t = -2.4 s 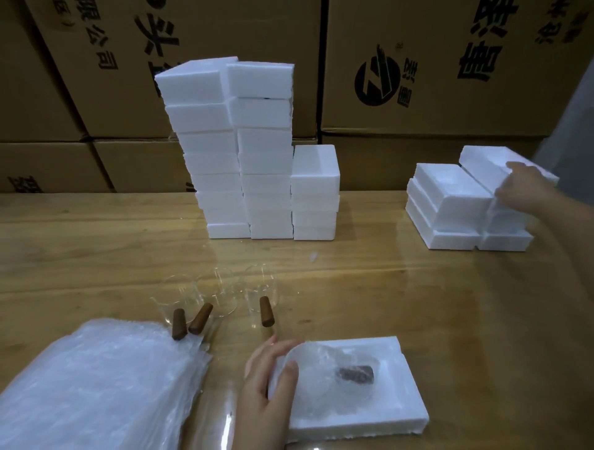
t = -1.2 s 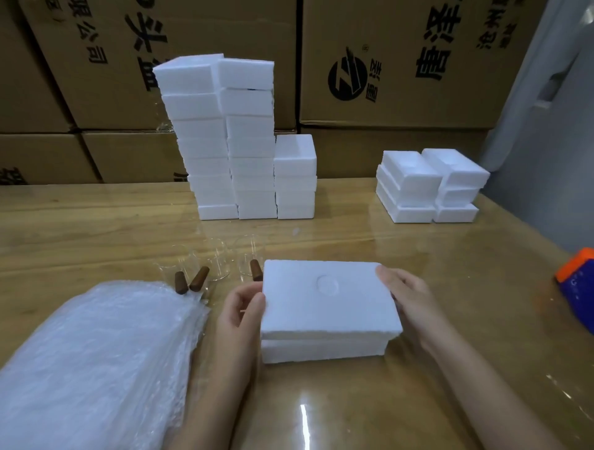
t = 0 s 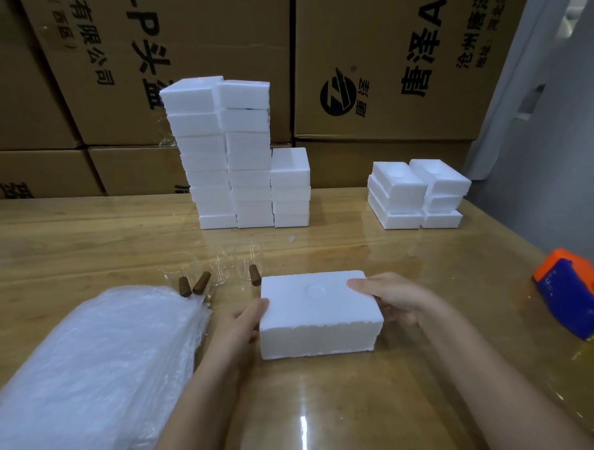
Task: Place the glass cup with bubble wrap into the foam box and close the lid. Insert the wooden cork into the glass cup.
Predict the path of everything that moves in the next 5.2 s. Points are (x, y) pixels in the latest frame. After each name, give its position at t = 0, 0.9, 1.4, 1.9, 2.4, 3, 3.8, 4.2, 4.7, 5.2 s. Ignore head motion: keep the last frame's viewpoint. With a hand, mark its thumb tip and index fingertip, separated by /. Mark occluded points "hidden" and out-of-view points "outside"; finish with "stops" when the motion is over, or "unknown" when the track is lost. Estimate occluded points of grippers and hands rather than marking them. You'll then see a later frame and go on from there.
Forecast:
white foam box lid: (319, 304) (340, 270) (330, 130) (295, 134) stops
white foam box base: (318, 345) (325, 311) (325, 165) (296, 162) (291, 160) stops
glass cup with wooden handle: (251, 263) (251, 263) (251, 263) (251, 263) (251, 263) (251, 263) (268, 274) (293, 299) (294, 294) (288, 295)
left hand: (268, 303)/(275, 318) (254, 257)/(276, 268) (285, 312)/(289, 324) (293, 313)/(291, 326) (293, 309)/(292, 321) (294, 311)/(292, 326) (249, 293)/(261, 302) (285, 299)/(280, 282) (293, 314)/(281, 272) (275, 304)/(280, 276)
right hand: (346, 282)/(346, 293) (395, 271)/(369, 271) (341, 141)/(344, 156) (304, 135)/(311, 151) (300, 135)/(306, 146) (322, 141)/(318, 150) (287, 280)/(274, 281) (324, 293)/(312, 298) (322, 288)/(314, 305) (292, 301)/(300, 324)

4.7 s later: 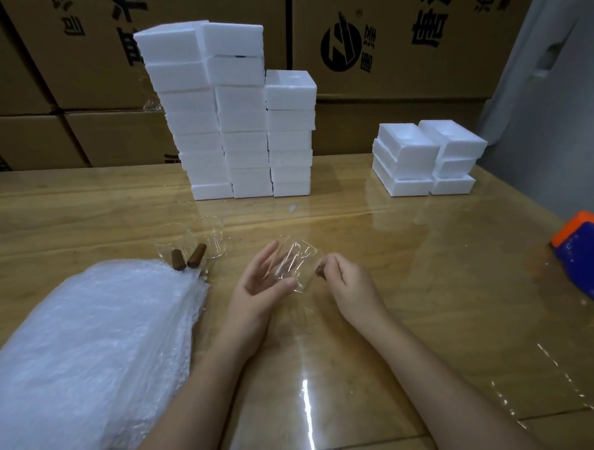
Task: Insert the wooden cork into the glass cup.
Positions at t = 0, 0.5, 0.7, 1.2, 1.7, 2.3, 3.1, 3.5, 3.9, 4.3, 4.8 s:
glass cup with wooden handle: (297, 264) (291, 266) (291, 263) (273, 263) (250, 274) (256, 265) (250, 272) (269, 254) (257, 273) (252, 264) (279, 282)
left hand: (298, 285)/(283, 241) (278, 274)/(282, 245) (290, 274)/(276, 254) (261, 262)/(261, 256) (253, 267)/(254, 261) (232, 258)/(273, 266) (228, 260)/(252, 257) (257, 258)/(271, 269) (232, 260)/(261, 259) (228, 262)/(257, 264) (257, 255)/(275, 246)
right hand: (328, 257)/(319, 276) (296, 272)/(306, 296) (318, 260)/(313, 290) (293, 267)/(301, 275) (279, 274)/(274, 263) (259, 302)/(250, 268) (261, 302)/(268, 255) (249, 303)/(250, 255) (263, 291)/(272, 245) (244, 316)/(247, 265) (278, 275)/(283, 254)

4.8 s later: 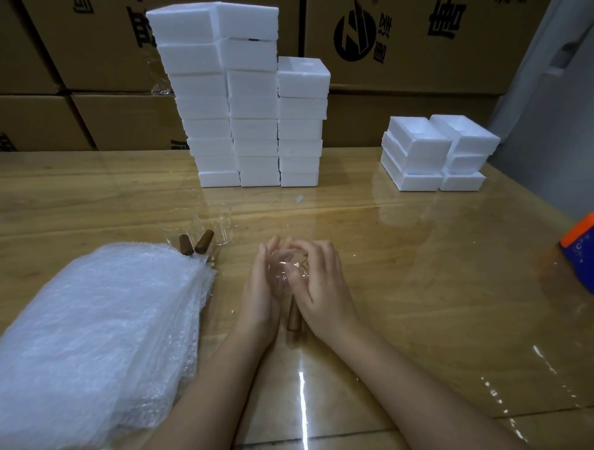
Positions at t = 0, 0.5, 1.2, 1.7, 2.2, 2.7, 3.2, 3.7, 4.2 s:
glass cup with wooden handle: (288, 270) (317, 253) (296, 275) (319, 250) (295, 261) (314, 279) (294, 266) stops
left hand: (267, 243)/(284, 235) (302, 256)/(300, 231) (277, 251)/(289, 233) (317, 264)/(302, 231) (281, 249)/(294, 224) (307, 264)/(317, 244) (283, 245)/(299, 249) (277, 250)/(291, 256) (311, 268)/(295, 246)
right hand: (287, 263)/(292, 243) (324, 234)/(323, 228) (299, 261)/(301, 249) (329, 231)/(327, 230) (302, 250)/(301, 238) (310, 252)/(295, 260) (285, 270)/(294, 236) (293, 257)/(290, 246) (311, 241)/(291, 261)

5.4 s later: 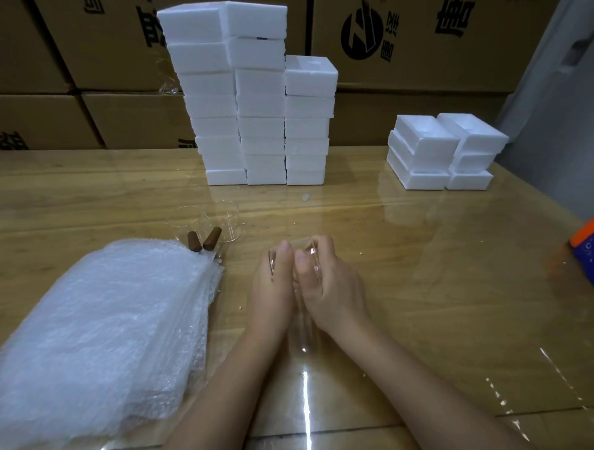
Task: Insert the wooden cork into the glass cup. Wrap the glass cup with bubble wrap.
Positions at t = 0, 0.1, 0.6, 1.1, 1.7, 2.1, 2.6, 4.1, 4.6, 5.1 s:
glass cup with wooden handle: (295, 260) (294, 261) (283, 253) (311, 238) (309, 237) (313, 247) (293, 244) (334, 250) stops
bubble wrap sheet: hidden hidden hidden hidden hidden hidden hidden (150, 258) (256, 285) (198, 240)
stack of bubble wrap sheets: (111, 334) (111, 334) (111, 334) (111, 334) (111, 334) (111, 334) (111, 334) (144, 338) (107, 345) (114, 323)
left hand: (286, 240)/(303, 263) (292, 246)/(295, 258) (248, 237)/(285, 234) (297, 251)/(291, 238) (282, 240)/(305, 251) (280, 252)/(295, 260) (308, 258)/(283, 231) (130, 236)/(138, 240) (258, 249)/(262, 251) unknown
right hand: (297, 257)/(303, 245) (301, 250)/(304, 249) (289, 257)/(293, 232) (329, 243)/(331, 242) (344, 235)/(319, 231) (331, 244)/(306, 236) (323, 244)/(314, 231) (377, 234)/(375, 231) (280, 227)/(266, 237) (202, 239)/(181, 230)

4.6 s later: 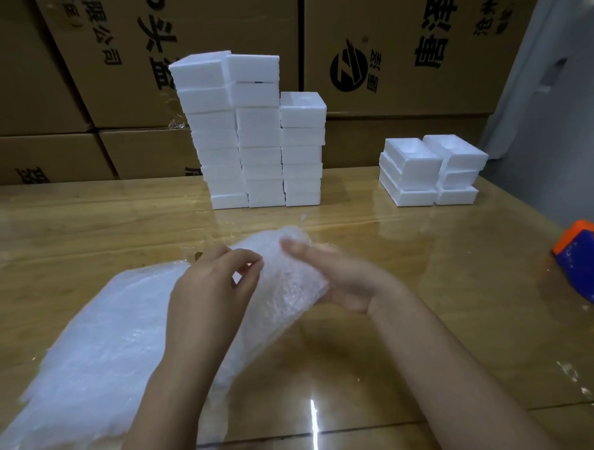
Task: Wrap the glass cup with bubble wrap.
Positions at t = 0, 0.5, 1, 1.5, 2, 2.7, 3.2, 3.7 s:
bubble wrap sheet: (255, 297) (205, 258) (136, 206) (295, 225) (283, 188) (292, 205) (295, 215) (290, 213)
stack of bubble wrap sheets: (135, 343) (136, 326) (151, 338) (137, 309) stops
right hand: (274, 245)/(264, 254) (208, 257)/(191, 251) (222, 263)/(229, 266) (318, 213)/(307, 216) (327, 176)/(326, 174) (280, 215)/(276, 197) (288, 199)/(296, 193) (353, 189)/(348, 189)

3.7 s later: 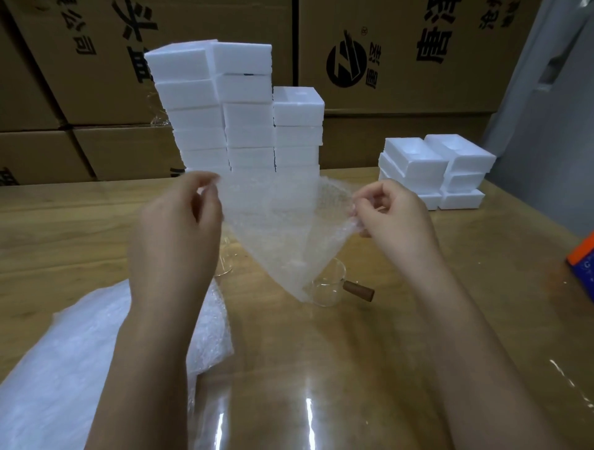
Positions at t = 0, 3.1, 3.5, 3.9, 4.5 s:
glass cup with wooden handle: (328, 283) (275, 236) (298, 260) (307, 251) (263, 237)
bubble wrap sheet: (286, 227) (298, 291) (307, 292) (311, 288) (261, 237)
left hand: (211, 181)/(220, 170) (242, 192)/(269, 194) (293, 229)/(319, 238) (286, 275)/(284, 207) (266, 216)/(258, 198)
right hand: (359, 198)/(352, 198) (333, 237)/(327, 200) (295, 231)/(296, 230) (325, 221)/(329, 242) (261, 246)/(278, 220)

